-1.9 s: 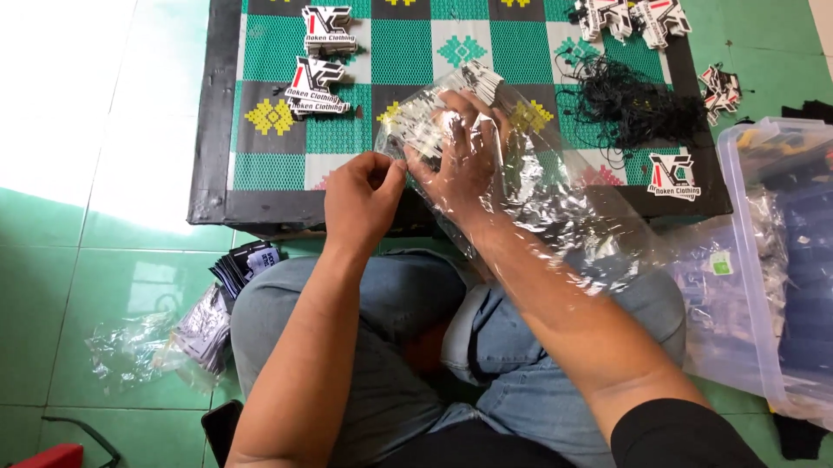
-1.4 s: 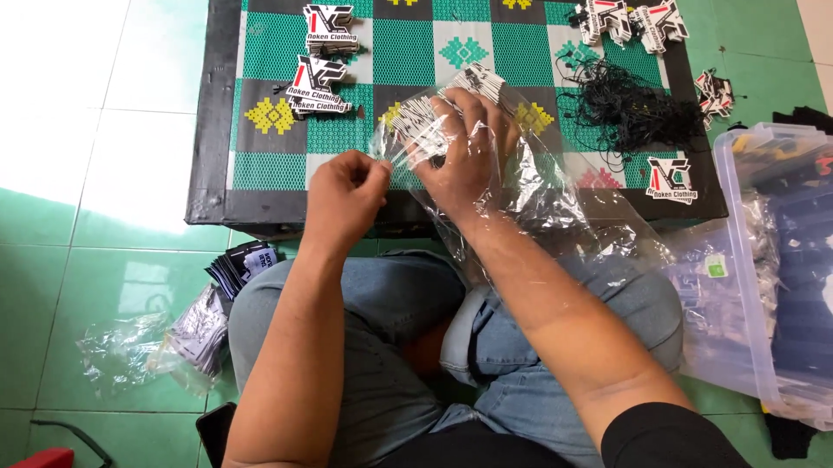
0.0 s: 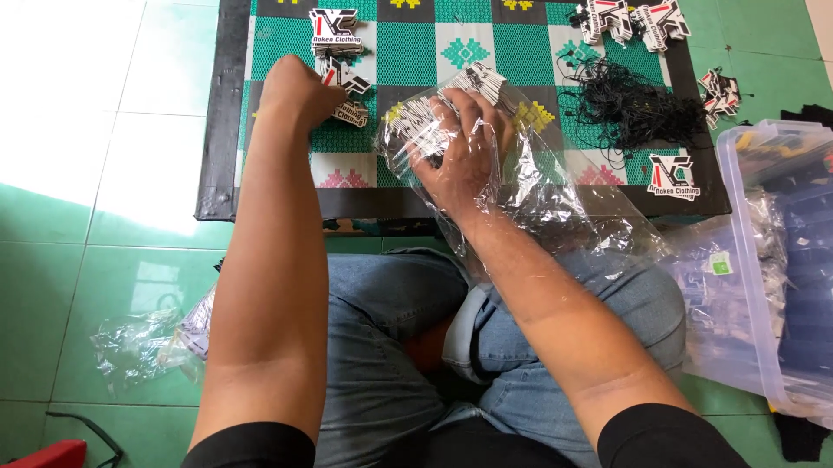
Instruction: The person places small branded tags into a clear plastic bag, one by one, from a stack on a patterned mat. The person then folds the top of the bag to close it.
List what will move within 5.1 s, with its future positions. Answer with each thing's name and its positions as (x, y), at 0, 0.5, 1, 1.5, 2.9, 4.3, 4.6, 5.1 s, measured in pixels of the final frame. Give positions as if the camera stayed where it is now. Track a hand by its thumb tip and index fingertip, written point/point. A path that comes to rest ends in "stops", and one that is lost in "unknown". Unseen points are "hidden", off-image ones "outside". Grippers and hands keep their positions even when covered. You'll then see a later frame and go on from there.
stack of white branded tags: (341, 92) (342, 97) (342, 93) (339, 99) (320, 98) (397, 170) stops
left hand: (331, 102)/(311, 99) (333, 106)/(310, 99) (344, 104)/(323, 80) (337, 123)/(330, 101) (337, 112)/(338, 83) (403, 189)/(406, 170) (401, 187)/(410, 174) (408, 189)/(403, 174)
right hand: (411, 145)/(433, 101) (411, 143)/(431, 103) (412, 146)/(432, 103) (411, 145)/(430, 103) (409, 148)/(432, 106) (395, 148)/(429, 124) (412, 155)/(432, 130) (414, 149)/(440, 93)

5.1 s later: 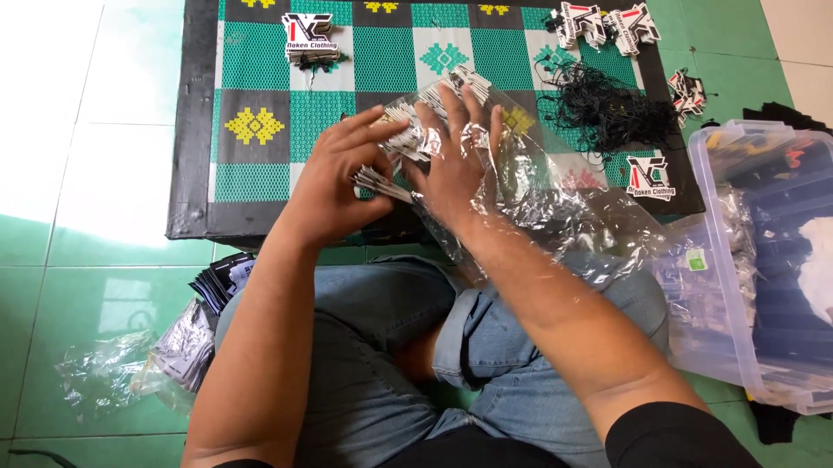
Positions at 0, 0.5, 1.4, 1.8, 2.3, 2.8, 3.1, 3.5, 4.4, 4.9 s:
clear plastic bag of tags: (513, 183) (512, 181) (508, 175) (498, 169) (503, 170) (506, 179) (509, 175) (507, 177) (487, 172) (489, 175)
stack of white branded tags: (381, 183) (386, 186) (391, 185) (382, 182) (399, 168) (625, 270) (547, 253) (497, 216) (439, 170) (439, 164)
left hand: (391, 200)/(386, 185) (389, 202)/(385, 188) (395, 199)/(388, 181) (399, 193)/(389, 178) (387, 196)/(398, 148) (392, 161)/(408, 132) (392, 166)/(411, 132) (391, 166)/(411, 134) (384, 145)/(371, 128) (404, 151)/(377, 135)
right hand: (395, 157)/(420, 100) (404, 171)/(431, 102) (400, 216)/(398, 175) (389, 193)/(393, 176) (405, 180)/(411, 169) (658, 290)/(663, 264) (551, 272)/(559, 255) (477, 234)/(484, 206) (428, 176)/(434, 156) (423, 169)/(425, 149)

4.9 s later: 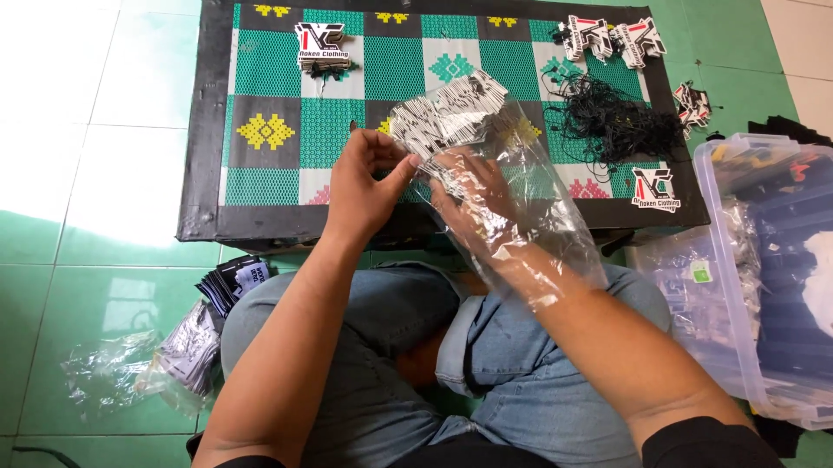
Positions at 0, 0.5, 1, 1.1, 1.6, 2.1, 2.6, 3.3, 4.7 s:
clear plastic bag of tags: (498, 186) (503, 188) (503, 188) (498, 189) (481, 186) (477, 186) (472, 184) (469, 186) (454, 201)
stack of white branded tags: (449, 174) (447, 175) (446, 185) (443, 184) (436, 168) (435, 169) (432, 173) (431, 164) (418, 158)
left hand: (415, 160)/(389, 144) (407, 166)/(393, 129) (412, 164)/(399, 133) (405, 168)/(395, 134) (390, 171)/(379, 135) (421, 168)/(402, 143) (411, 159)/(406, 160) (408, 164)/(408, 169) (418, 193)/(409, 196)
right hand: (433, 178)/(435, 159) (436, 185)/(441, 175) (427, 192)/(429, 175) (428, 192)/(433, 177) (430, 168)/(436, 151) (419, 176)/(430, 160) (421, 189)/(421, 153) (424, 172)/(427, 151) (409, 160)/(429, 144)

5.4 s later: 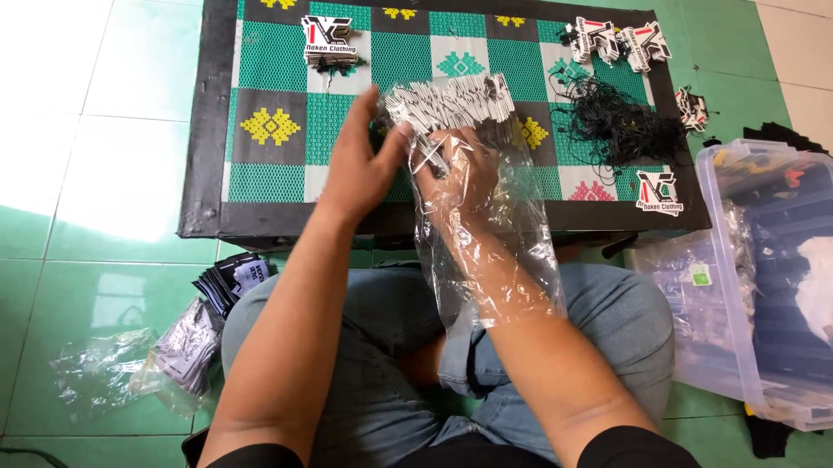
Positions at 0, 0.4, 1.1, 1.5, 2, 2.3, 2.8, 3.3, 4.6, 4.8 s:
clear plastic bag of tags: (471, 198) (477, 196) (475, 194) (478, 193) (485, 195) (495, 192) stops
stack of white branded tags: (428, 151) (424, 145) (421, 147) (414, 143) (407, 142) hidden hidden hidden hidden hidden
left hand: (408, 128)/(376, 85) (439, 170)/(385, 115) (437, 174)/(397, 154) (427, 176)/(422, 192) (426, 185)/(425, 201) (428, 193)/(428, 209) (430, 188)/(431, 206) (432, 194)/(431, 212) (420, 190)/(421, 211) (385, 153)/(384, 172)
right hand: (413, 145)/(432, 143) (414, 161)/(431, 141) (428, 164)/(431, 145) (425, 165)/(431, 157) (413, 164)/(428, 159) (436, 153)/(435, 147) (423, 162)/(436, 166) (430, 172)/(448, 145) (426, 180)/(407, 167) (454, 178)/(447, 176)

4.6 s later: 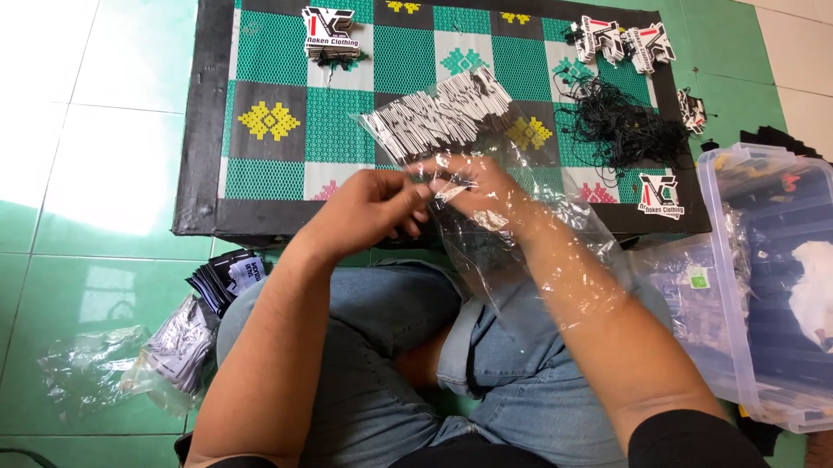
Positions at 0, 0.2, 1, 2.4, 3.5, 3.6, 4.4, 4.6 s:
clear plastic bag of tags: (497, 195) (497, 193) (504, 183) (548, 191) stops
stack of white branded tags: (331, 32) (331, 32) (331, 32) (335, 36) (549, 116) (549, 132) (622, 236) (636, 254)
left hand: (425, 191)/(425, 212) (389, 153)/(387, 171) (393, 179)/(410, 119) (327, 54)/(318, 30) (536, 142)/(536, 85) (530, 160)/(536, 100) (582, 253)/(631, 189) (578, 261)/(639, 195)
right hand: (430, 180)/(410, 166) (459, 179)/(451, 177) (488, 239)/(474, 187) (582, 334)/(537, 302) (562, 131)/(557, 83) (547, 151)/(549, 105) (604, 247)/(612, 222) (615, 257)/(623, 233)

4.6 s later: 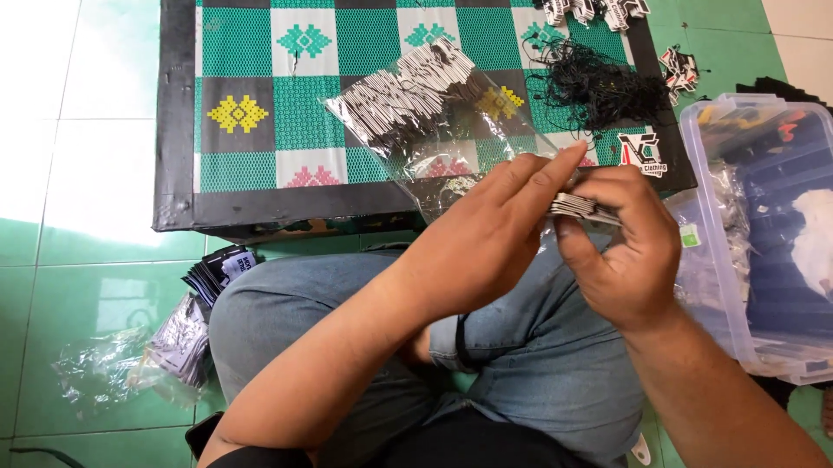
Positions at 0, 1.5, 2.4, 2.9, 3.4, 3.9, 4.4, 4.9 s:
clear plastic bag of tags: (458, 146) (462, 156) (460, 166) (462, 168) (457, 167) (482, 169) (478, 192) (477, 208)
stack of white branded tags: (579, 208) (450, 186) (402, 156) (395, 155) (392, 155) (413, 179) (420, 201) (413, 202)
left hand: (533, 223)/(578, 149) (443, 226)/(428, 220) (363, 151)/(364, 164) (364, 157)/(363, 169) (358, 178)/(358, 174) (350, 135)/(341, 133) (349, 163)/(348, 168) (364, 187)/(346, 167)
right hand: (563, 214)/(572, 190) (452, 191)/(451, 171) (398, 167)/(399, 150) (390, 162)/(397, 146) (386, 160)/(394, 149) (408, 195)/(406, 170) (407, 217)/(405, 196) (406, 211)/(407, 188)

